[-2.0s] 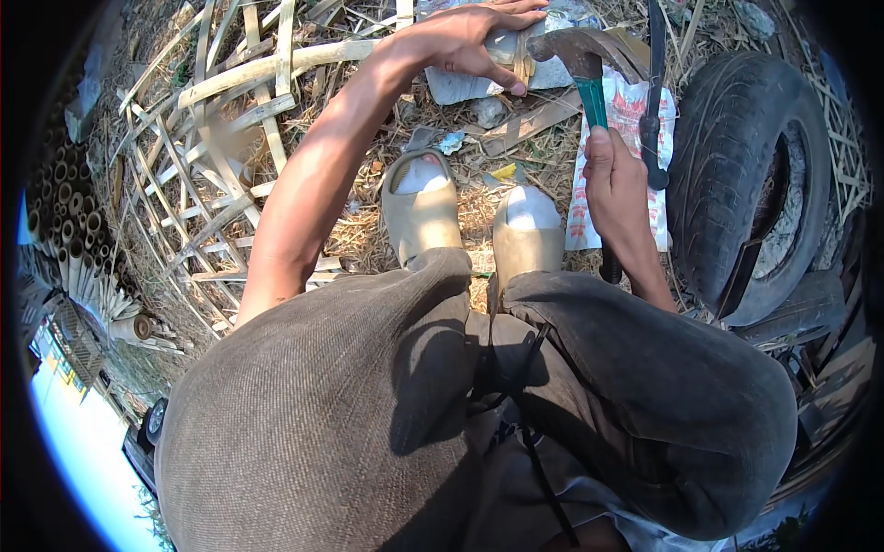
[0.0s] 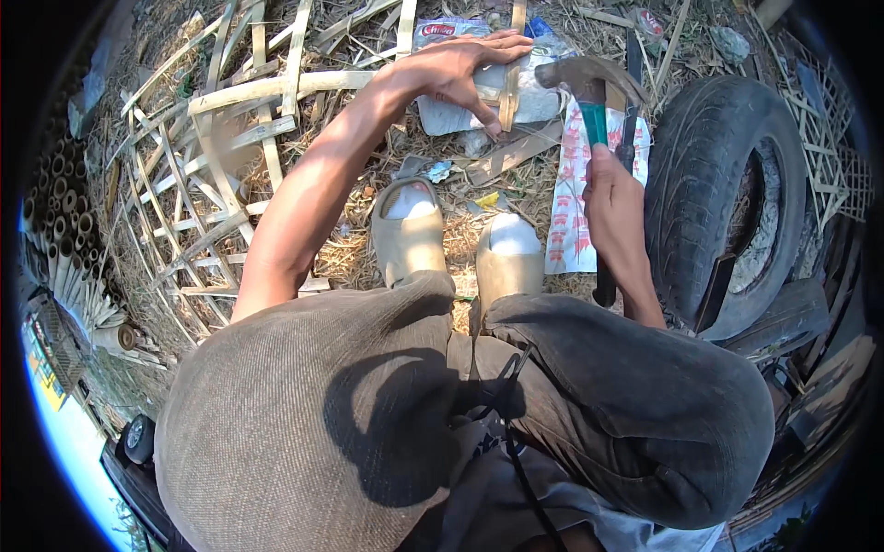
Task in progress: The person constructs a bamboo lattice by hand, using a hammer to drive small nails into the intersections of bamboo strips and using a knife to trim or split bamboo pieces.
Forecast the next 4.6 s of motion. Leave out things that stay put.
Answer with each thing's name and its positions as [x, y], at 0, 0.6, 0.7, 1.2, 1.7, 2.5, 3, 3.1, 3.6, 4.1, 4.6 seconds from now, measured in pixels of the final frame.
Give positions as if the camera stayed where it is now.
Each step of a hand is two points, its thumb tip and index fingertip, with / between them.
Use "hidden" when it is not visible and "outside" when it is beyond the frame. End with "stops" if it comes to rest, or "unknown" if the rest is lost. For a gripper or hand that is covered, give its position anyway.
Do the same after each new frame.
claw hammer with green and black handle: [595, 127] [573, 125] [640, 134] [611, 156] [602, 166] [586, 156] [607, 139] [606, 130] [576, 122] [588, 101] [581, 53]
bamboo lattice frame: [359, 41] [358, 41] [352, 55] [411, 8] outside [358, 34] outside [234, 4] [335, 17] [321, 49] [307, 63]
left hand: [496, 120]/[539, 42] [493, 121]/[529, 39] [502, 122]/[540, 37] [438, 94]/[431, 50] [398, 124]/[415, 85] [374, 26]/[340, 52] outside/[173, 37] [233, 20]/[209, 56] [392, 39]/[355, 23] [472, 106]/[452, 77] [447, 136]/[452, 94]
right hand: [613, 146]/[601, 177] [581, 150]/[578, 178] [609, 155]/[594, 180] [607, 176]/[585, 203] [598, 181]/[596, 198] [589, 178]/[593, 186] [607, 160]/[607, 166] [610, 150]/[606, 156] [579, 143]/[573, 142] [580, 100]/[587, 101] [523, 62]/[549, 52]

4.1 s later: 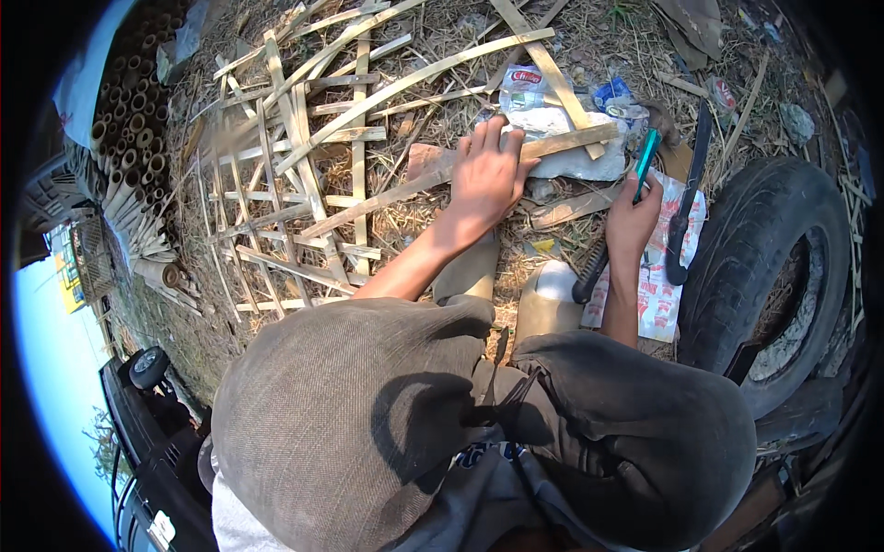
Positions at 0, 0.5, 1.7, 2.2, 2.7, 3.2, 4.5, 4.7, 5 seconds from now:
claw hammer with green and black handle: [641, 172] [641, 128] stops
bamboo lattice frame: [407, 86] [394, 94] [434, 63] [416, 61] [453, 59] [444, 42] [486, 36] [485, 21] [479, 16]
left hand: [534, 164]/[520, 134] [508, 187]/[517, 150] [512, 166]/[511, 148] [484, 162]/[469, 136] [538, 208]/[535, 200] [568, 214]/[566, 218] [475, 151]/[491, 155] [462, 128]/[480, 137] [516, 177]/[508, 156]
right hand: [633, 172]/[640, 172] [584, 131]/[610, 123] [561, 107]/[581, 132] [603, 163]/[617, 182] [599, 170]/[576, 188] [590, 186]/[566, 212] [595, 208]/[564, 209] [587, 181]/[559, 188] [579, 155]/[547, 182]

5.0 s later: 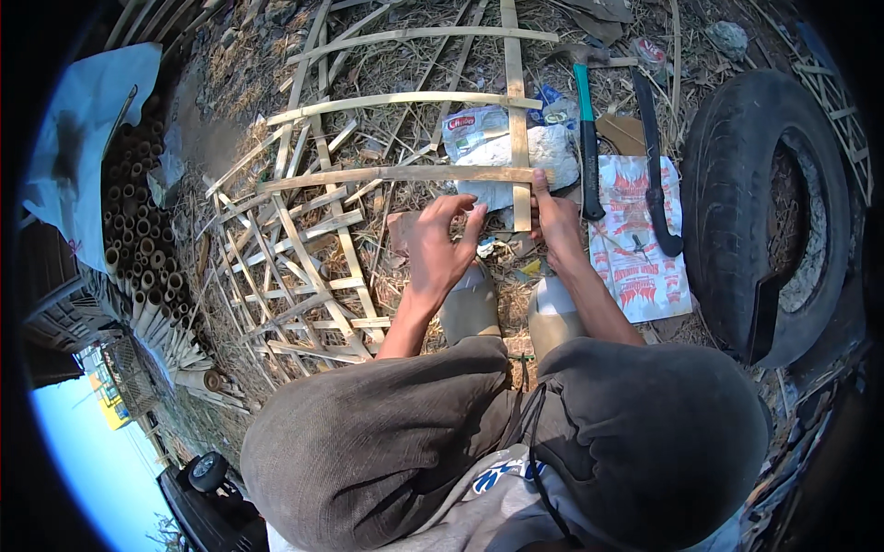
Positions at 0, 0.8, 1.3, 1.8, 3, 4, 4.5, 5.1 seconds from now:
bamboo lattice frame: [407, 76] [409, 101] [403, 98] [428, 79] [416, 79] [410, 72] [426, 91] [404, 94]
left hand: [484, 211]/[472, 194] [550, 235]/[530, 176] [519, 241]/[532, 173] [515, 229]/[501, 162] [472, 231]/[464, 225] [457, 209]/[467, 229] [533, 201]/[525, 180] [534, 174]/[523, 155]
right hand: [538, 169]/[522, 205] [593, 256]/[590, 262] [528, 226]/[527, 228] [530, 219]/[530, 224] [559, 200]/[551, 218] [557, 203]/[547, 218] [581, 205]/[550, 218] [557, 211]/[550, 214]

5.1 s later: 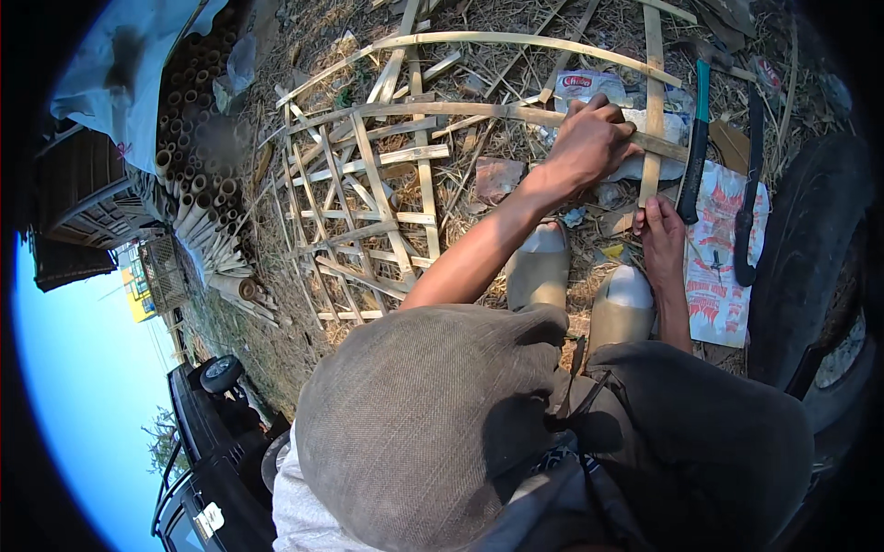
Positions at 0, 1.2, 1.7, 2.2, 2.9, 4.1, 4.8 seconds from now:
bamboo lattice frame: [518, 39] [563, 33] [575, 43] [564, 46] [546, 39] [561, 44] [572, 34]
left hand: [638, 157]/[631, 135] [440, 80]/[422, 76] [431, 123]/[429, 137] [446, 135]/[424, 144] [421, 134]/[438, 129] [635, 203]/[623, 145] [622, 204]/[615, 144]
right hand: [650, 202]/[642, 202] [724, 157]/[713, 165] [722, 161]/[710, 167] [724, 160]/[714, 173] [694, 157]/[682, 171] [673, 266]/[661, 292] [710, 267]/[716, 262]

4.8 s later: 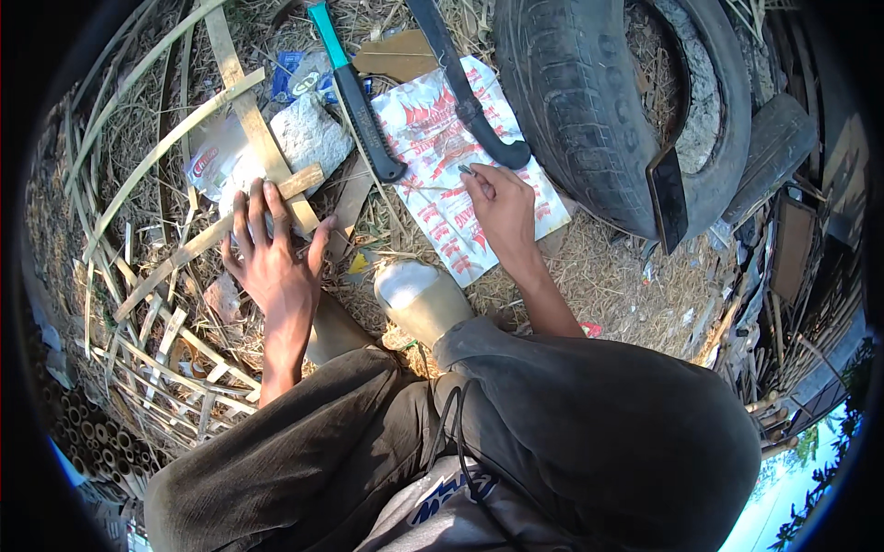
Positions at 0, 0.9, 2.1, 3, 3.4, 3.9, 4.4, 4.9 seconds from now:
claw hammer with green and black handle: [341, 66] [341, 66] [341, 66] [371, 16] [447, 133] [390, 203] [415, 189] [389, 208]
bamboo lattice frame: [159, 138] [154, 181] [153, 168] [149, 177] [152, 181] [170, 215] stops
small metal nail: [468, 171] [298, 183] stops
left hand: [324, 223]/[270, 183] [298, 206]/[288, 184] [299, 187]/[295, 176] stops
right hand: [470, 181]/[476, 170] [305, 185]/[305, 173] [317, 178]/[310, 164] [375, 33]/[409, 66] [478, 152]/[471, 226] [428, 227]/[460, 272] [442, 211]/[453, 260] [416, 228]/[442, 270]

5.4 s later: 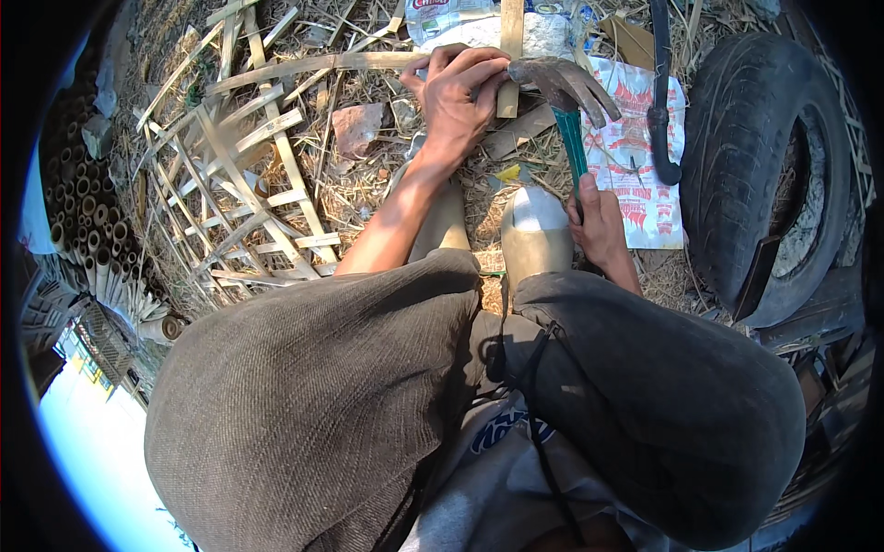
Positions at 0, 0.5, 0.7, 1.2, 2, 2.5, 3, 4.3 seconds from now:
claw hammer with green and black handle: [572, 142] [571, 144] [583, 147] [568, 147] [603, 138] [623, 147] [621, 146] [608, 77]
bamboo lattice frame: [366, 25] [369, 26] [371, 30] [369, 26] [371, 7] outside outside [371, 9]
left hand: [505, 75]/[508, 67] [505, 74]/[509, 66] [507, 76]/[512, 68] [505, 76]/[510, 69] [508, 72]/[514, 60] [529, 50]/[530, 25] [534, 37]/[539, 35] [510, 96]/[508, 68]
right hand: [587, 173]/[578, 224] [584, 177]/[574, 224] [588, 184]/[575, 230] [572, 182]/[574, 220] [601, 176]/[585, 217] [596, 181]/[593, 221] [595, 185]/[592, 227] [544, 97]/[545, 105]

